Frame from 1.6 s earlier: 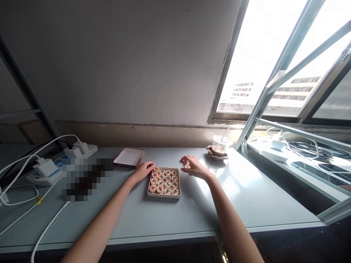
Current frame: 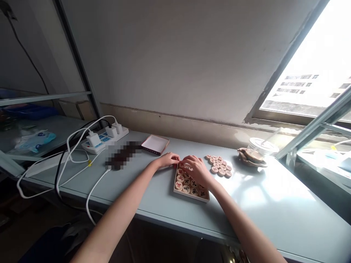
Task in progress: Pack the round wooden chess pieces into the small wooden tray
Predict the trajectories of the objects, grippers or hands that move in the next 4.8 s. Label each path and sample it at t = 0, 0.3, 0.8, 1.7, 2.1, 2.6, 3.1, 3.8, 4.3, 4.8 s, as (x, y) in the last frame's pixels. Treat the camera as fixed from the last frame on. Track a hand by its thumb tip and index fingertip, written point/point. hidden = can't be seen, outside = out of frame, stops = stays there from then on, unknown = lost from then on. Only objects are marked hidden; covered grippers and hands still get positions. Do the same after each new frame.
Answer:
small square wooden tray: (191, 183) (191, 183) (191, 183) (191, 183) (185, 185) stops
round wooden piece with red character: (182, 166) (183, 164) (199, 161) hidden hidden hidden hidden hidden hidden hidden
round wooden piece with red character: (181, 172) (181, 172) (181, 172) (200, 162) hidden hidden hidden hidden hidden hidden
round wooden piece with red character: (180, 178) (180, 178) (180, 178) (180, 178) (180, 178) (189, 166) (206, 167) hidden hidden hidden
round wooden piece with red character: (179, 186) (179, 186) (179, 186) (179, 186) (179, 186) (179, 186) (179, 186) (200, 167) (208, 170) hidden
right hand: (183, 168)/(179, 164) (184, 167)/(182, 165) (199, 161)/(197, 159) (198, 164)/(197, 162) (193, 170)/(189, 165) (188, 170)/(185, 165) (201, 169)/(198, 166) (197, 171)/(195, 168) (204, 173)/(197, 163) (201, 167)/(196, 156)

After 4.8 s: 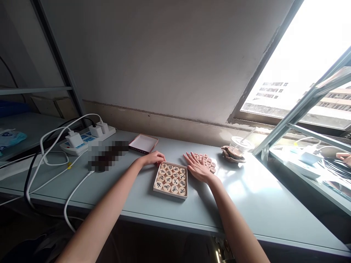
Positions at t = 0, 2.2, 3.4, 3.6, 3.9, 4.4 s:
round wooden piece with black character: (183, 171) (183, 171) (185, 157) (190, 160) hidden hidden
left hand: (164, 162)/(164, 164) (163, 158)/(167, 158) (163, 158)/(163, 160) stops
right hand: (188, 164)/(183, 154) (190, 185)/(173, 190) (182, 158)/(182, 157) (189, 158)/(186, 159) (181, 163)/(177, 160) (177, 167)/(176, 164)

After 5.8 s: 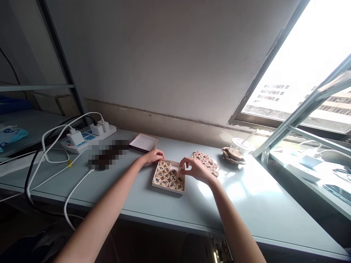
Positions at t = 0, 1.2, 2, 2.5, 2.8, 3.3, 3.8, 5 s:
round wooden piece with black character: (180, 180) (181, 179) (198, 160) hidden hidden hidden hidden hidden
round wooden piece with black character: (179, 187) (179, 187) (179, 187) (179, 187) (176, 188) (176, 186) (178, 167) hidden
right hand: (180, 171)/(180, 167) (181, 178)/(180, 175) (194, 159)/(193, 158) (179, 187)/(177, 184) (179, 192)/(175, 187) (178, 189)/(176, 186) (179, 172)/(177, 168) (173, 175)/(170, 171)

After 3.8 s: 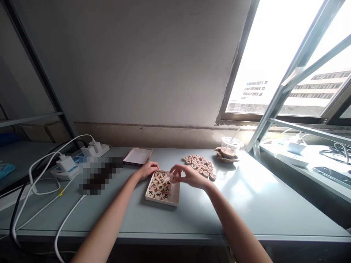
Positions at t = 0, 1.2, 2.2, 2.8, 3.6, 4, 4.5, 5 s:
round wooden piece with black character: (167, 184) (166, 183) (184, 167) hidden hidden hidden hidden hidden
round wooden piece with black character: (166, 189) (166, 189) (166, 189) (164, 190) (174, 168) (187, 166) hidden hidden
round wooden piece with black character: (165, 196) (165, 196) (165, 196) (165, 196) (165, 196) (165, 196) (165, 194) (167, 182)
right hand: (173, 181)/(172, 177) (169, 185)/(165, 182) (185, 168)/(183, 168) (165, 186)/(157, 187) (174, 170)/(172, 168) (184, 167)/(182, 165) (165, 189)/(162, 190) (167, 182)/(166, 179)

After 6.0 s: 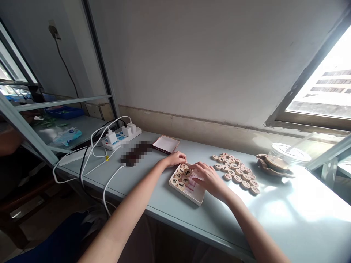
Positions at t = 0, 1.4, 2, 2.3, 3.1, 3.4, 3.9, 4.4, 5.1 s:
round wooden piece with black character: (189, 178) (217, 166) hidden hidden hidden hidden hidden hidden hidden
round wooden piece with black character: (187, 172) (187, 172) (191, 172) (194, 173) (217, 165) hidden hidden hidden hidden
round wooden piece with black character: hidden (185, 182) (185, 182) (185, 182) (185, 182) (185, 180) (207, 166) hidden hidden
round wooden piece with black character: (181, 186) (181, 186) (181, 186) (181, 186) (181, 186) (181, 186) (181, 186) (181, 186) (208, 166)
right hand: (193, 177)/(188, 172) (216, 164)/(217, 161) (193, 176)/(187, 171) (193, 176)/(190, 173) (215, 164)/(212, 161) (191, 184)/(186, 179) (206, 168)/(205, 165) (197, 179)/(192, 172) (207, 170)/(204, 168)

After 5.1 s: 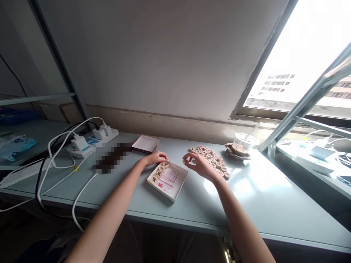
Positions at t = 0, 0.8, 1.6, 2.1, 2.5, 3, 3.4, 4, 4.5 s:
round wooden piece with black character: (161, 169) (161, 169) (162, 169) (163, 171) (182, 156) hidden hidden hidden hidden
round wooden piece with black character: (158, 174) (158, 174) (158, 174) (158, 174) (158, 174) (162, 170) (174, 160) (193, 160) hidden
right hand: (185, 164)/(183, 163) (172, 167)/(172, 164) (165, 177)/(157, 171) (160, 177)/(158, 172) (182, 158)/(180, 156) (169, 171)/(164, 167) (176, 163)/(176, 160) (192, 159)/(191, 162) (160, 185)/(159, 181)

